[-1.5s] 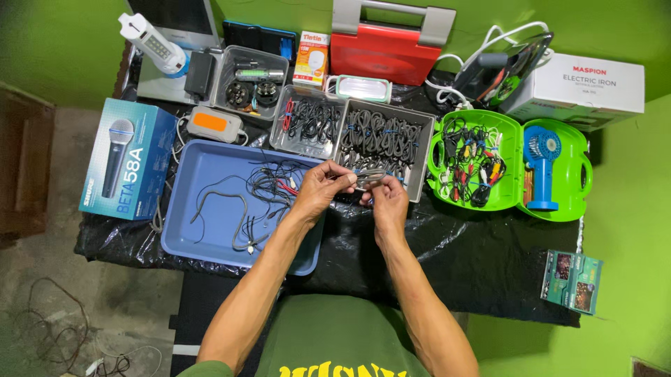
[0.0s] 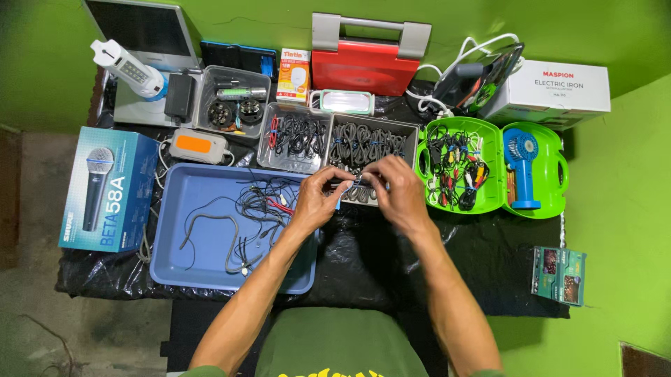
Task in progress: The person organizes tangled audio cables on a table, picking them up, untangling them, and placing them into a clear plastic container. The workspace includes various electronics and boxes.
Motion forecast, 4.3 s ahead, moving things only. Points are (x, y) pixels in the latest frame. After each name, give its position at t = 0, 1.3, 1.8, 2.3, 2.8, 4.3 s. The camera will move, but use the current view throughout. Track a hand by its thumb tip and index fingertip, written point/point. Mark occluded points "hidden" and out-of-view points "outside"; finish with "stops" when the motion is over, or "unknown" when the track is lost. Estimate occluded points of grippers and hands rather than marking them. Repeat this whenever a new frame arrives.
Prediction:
coiled grey cable with blue tie: (359, 181) (360, 180) (360, 174) (347, 175) (344, 184) (336, 176)
left hand: (350, 183)/(352, 178) (350, 174)/(350, 169) (347, 171)/(348, 166) (340, 174)/(343, 173) (339, 182)/(340, 178) (344, 185)/(340, 177)
right hand: (367, 177)/(369, 172) (366, 190)/(380, 180) (358, 186)/(359, 187) (356, 180)/(359, 175) (347, 171)/(351, 178) (347, 173)/(353, 169)

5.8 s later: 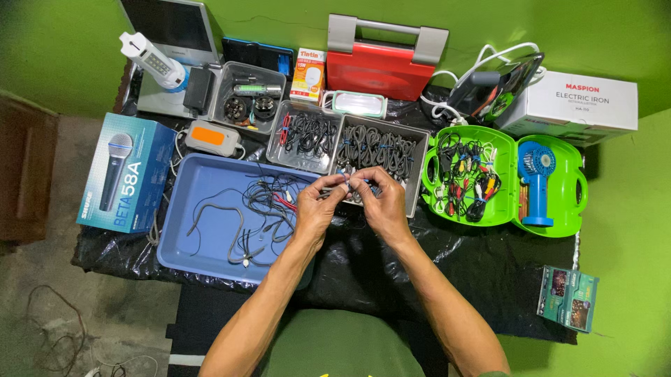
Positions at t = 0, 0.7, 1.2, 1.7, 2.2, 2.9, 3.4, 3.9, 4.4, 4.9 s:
coiled grey cable with blue tie: (347, 186) (340, 186) (331, 177) (333, 180) (350, 181) (366, 173) (383, 169) (386, 171) (379, 169) (395, 186)
left hand: (346, 188)/(346, 179) (340, 184)/(339, 177) (330, 177)/(327, 169) (333, 177)/(333, 168) (350, 179)/(346, 170) (353, 168)/(352, 169) (359, 167)/(359, 169) (366, 173)/(365, 174) (345, 175)/(344, 172) (267, 171)/(264, 167)
right hand: (352, 181)/(353, 181) (349, 179)/(353, 176) (338, 170)/(347, 170) (341, 175)/(342, 176) (355, 172)/(351, 176) (371, 172)/(377, 168) (376, 178)/(383, 176) (377, 181)/(375, 175) (381, 151)/(386, 153) (390, 143)/(400, 147)

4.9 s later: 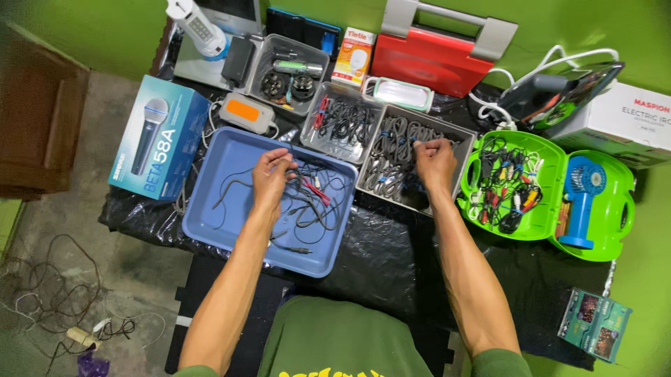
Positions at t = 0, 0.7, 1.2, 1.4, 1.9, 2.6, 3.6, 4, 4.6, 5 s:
thin black cable: (272, 213) (272, 213) (272, 213) (271, 190) (270, 165) (236, 151) (366, 154) (384, 159) (434, 158) (446, 158)
left hand: (288, 157)/(285, 152) (267, 229)/(261, 219) (270, 190)/(266, 179) (286, 185)/(286, 178) (280, 154)/(285, 149) (241, 119)/(249, 116) (270, 118)/(277, 119) (307, 148)/(311, 156) (414, 149)/(408, 150) (429, 159)/(425, 158)
right hand: (418, 143)/(427, 148) (317, 210)/(324, 202) (316, 206)/(318, 202) (311, 204)/(315, 200) (310, 170)/(303, 157) (273, 175)/(273, 166) (456, 168)/(448, 173) (457, 151)/(449, 151) (443, 144)/(433, 150) (456, 141)/(442, 142)

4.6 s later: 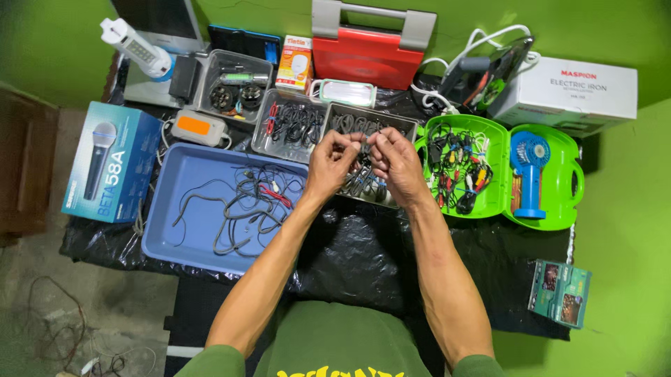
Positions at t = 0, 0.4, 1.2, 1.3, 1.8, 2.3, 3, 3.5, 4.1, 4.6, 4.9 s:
thin black cable: (364, 150) (378, 149) (324, 150) (320, 148) (352, 146) (346, 159) (329, 155) (335, 156) (320, 159) (335, 157) (340, 161)
left hand: (357, 146)/(352, 148) (374, 153)/(371, 154) (320, 154)/(317, 149) (317, 151)/(315, 145) (338, 154)/(337, 148) (327, 174)/(327, 170) (322, 153)/(326, 151) (334, 155)/(333, 148) (310, 151)/(309, 149) (327, 164)/(326, 163) (329, 166)/(333, 166)
right hand: (379, 137)/(371, 144) (393, 133)/(381, 135) (325, 153)/(325, 142) (324, 157)/(325, 148) (370, 139)/(357, 139) (373, 133)/(361, 134) (330, 156)/(331, 162) (348, 151)/(344, 159) (321, 166)/(328, 168) (335, 150)/(331, 158) (342, 155)/(328, 146)

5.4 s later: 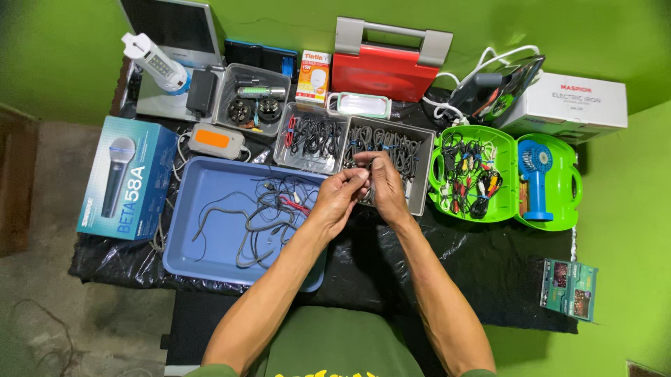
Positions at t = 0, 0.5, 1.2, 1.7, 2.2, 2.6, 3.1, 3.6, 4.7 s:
thin black cable: (367, 173) (377, 179) (376, 181) (378, 169) (373, 167) (379, 171) (364, 170) (340, 177) (368, 203)
left hand: (364, 176)/(366, 175) (377, 175)/(366, 170) (385, 181)/(381, 181) (377, 172)/(373, 170) (371, 161)/(368, 160) (375, 168)/(376, 165) (364, 172)/(362, 168) (348, 177)/(346, 174) (368, 201)/(367, 196)
right hand: (378, 158)/(359, 158) (394, 159)/(369, 161) (393, 155)/(370, 163) (387, 167)/(388, 158) (381, 181)/(380, 160) (384, 182)/(386, 164) (377, 172)/(379, 160) (368, 220)/(363, 210) (381, 206)/(382, 207)

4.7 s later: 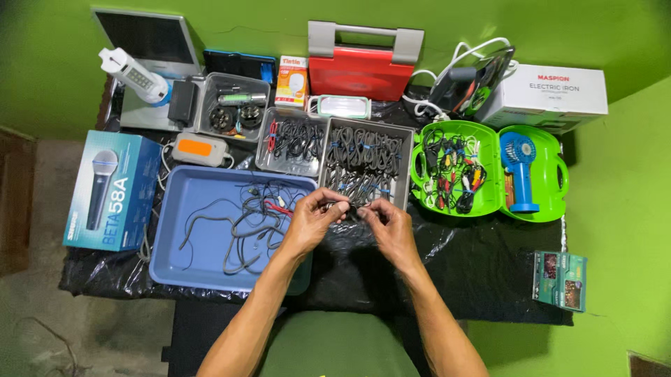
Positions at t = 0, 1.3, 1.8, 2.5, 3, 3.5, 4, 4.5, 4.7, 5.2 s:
thin black cable: (347, 208) (374, 198) (413, 186) (436, 183) (433, 182) (404, 182) (353, 172) (361, 176) (347, 172) (376, 176)
black twist tie: (359, 209) (399, 193) (423, 183) (433, 183) (428, 183) (408, 180) (356, 188) (366, 174) (347, 189) (380, 176)
left hand: (346, 206)/(346, 202) (373, 201)/(375, 195) (407, 188)/(407, 182) (431, 185)/(430, 180) (429, 182)/(431, 174) (396, 188)/(400, 177) (353, 170)/(354, 163) (357, 179)/(355, 173) (348, 169)/(346, 164) (373, 179)/(370, 173)
right hand: (361, 211)/(362, 212) (412, 179)/(412, 186) (438, 175)/(429, 180) (435, 189)/(428, 182) (428, 186)/(420, 186) (417, 178)/(422, 175) (363, 200)/(360, 198) (370, 176)/(365, 171) (352, 206)/(350, 200) (377, 179)/(372, 180)

